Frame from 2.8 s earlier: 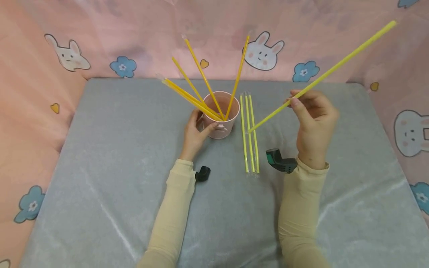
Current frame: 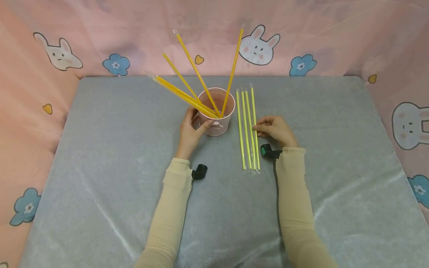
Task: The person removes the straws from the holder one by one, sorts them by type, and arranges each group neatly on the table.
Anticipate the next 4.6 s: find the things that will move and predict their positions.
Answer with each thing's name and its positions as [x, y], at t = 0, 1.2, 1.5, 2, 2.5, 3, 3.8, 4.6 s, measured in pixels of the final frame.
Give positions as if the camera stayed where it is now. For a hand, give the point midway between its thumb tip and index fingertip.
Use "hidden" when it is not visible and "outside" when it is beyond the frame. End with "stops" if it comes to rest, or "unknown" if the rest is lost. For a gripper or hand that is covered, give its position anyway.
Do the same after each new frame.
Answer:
right hand: [260, 127] [259, 128] [259, 129] [259, 128] [259, 127] [262, 121] [220, 116] [203, 104]

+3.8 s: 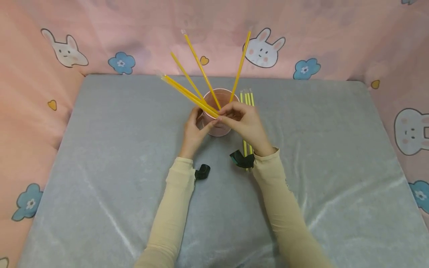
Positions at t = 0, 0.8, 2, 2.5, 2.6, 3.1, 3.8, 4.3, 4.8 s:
yellow-green wrapped straw: hidden [193, 96] [194, 94] [204, 80] [209, 81] [230, 74] [267, 66] [299, 65] [316, 74]
right hand: [225, 117] [209, 105] [210, 102] [217, 96] [219, 95] [233, 90] [261, 83] [283, 80] [298, 87]

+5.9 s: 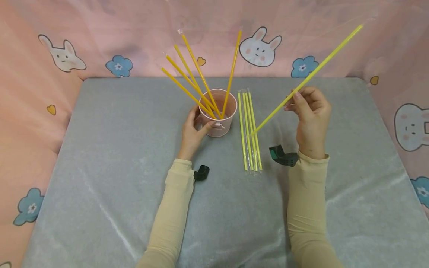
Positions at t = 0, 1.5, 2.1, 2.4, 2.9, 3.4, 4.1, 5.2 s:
yellow-green wrapped straw: [306, 80] [260, 128] stops
right hand: [299, 94] [264, 124] [264, 124] [263, 124] [265, 122] [265, 122] [266, 121] [235, 88]

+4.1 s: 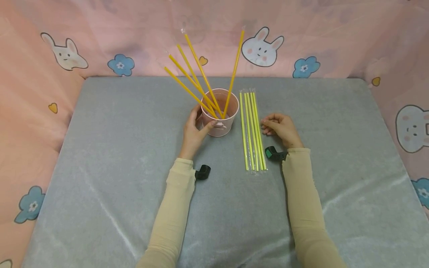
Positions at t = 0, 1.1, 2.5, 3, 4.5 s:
orange wrapped straw: [234, 74] [234, 76] [275, 79] [303, 78] [275, 118]
right hand: [267, 121] [237, 88] [269, 89] [295, 86] [280, 116]

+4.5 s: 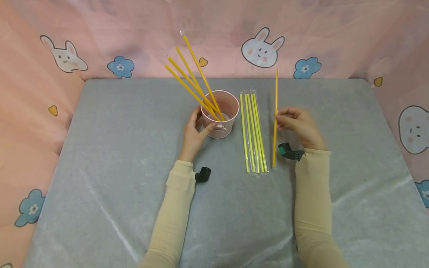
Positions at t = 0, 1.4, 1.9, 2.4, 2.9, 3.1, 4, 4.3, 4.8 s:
orange wrapped straw: [276, 119] [266, 130] [265, 131] [265, 132] [265, 133] [265, 133] [264, 133] [257, 133] [257, 133]
right hand: [280, 117] [269, 124] [268, 125] [268, 126] [268, 126] [268, 126] [268, 125] [269, 124] [268, 114]

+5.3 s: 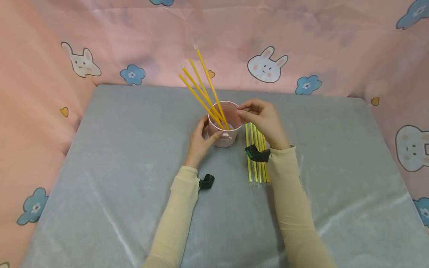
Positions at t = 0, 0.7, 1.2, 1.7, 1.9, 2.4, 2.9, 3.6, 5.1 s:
orange wrapped straw: [213, 89] [213, 89] [211, 92] [211, 89] [215, 88] [264, 74] [309, 79] [298, 118] [272, 147]
right hand: [244, 112] [227, 105] [224, 109] [224, 108] [225, 108] [254, 92] [289, 94] [296, 125] [277, 148]

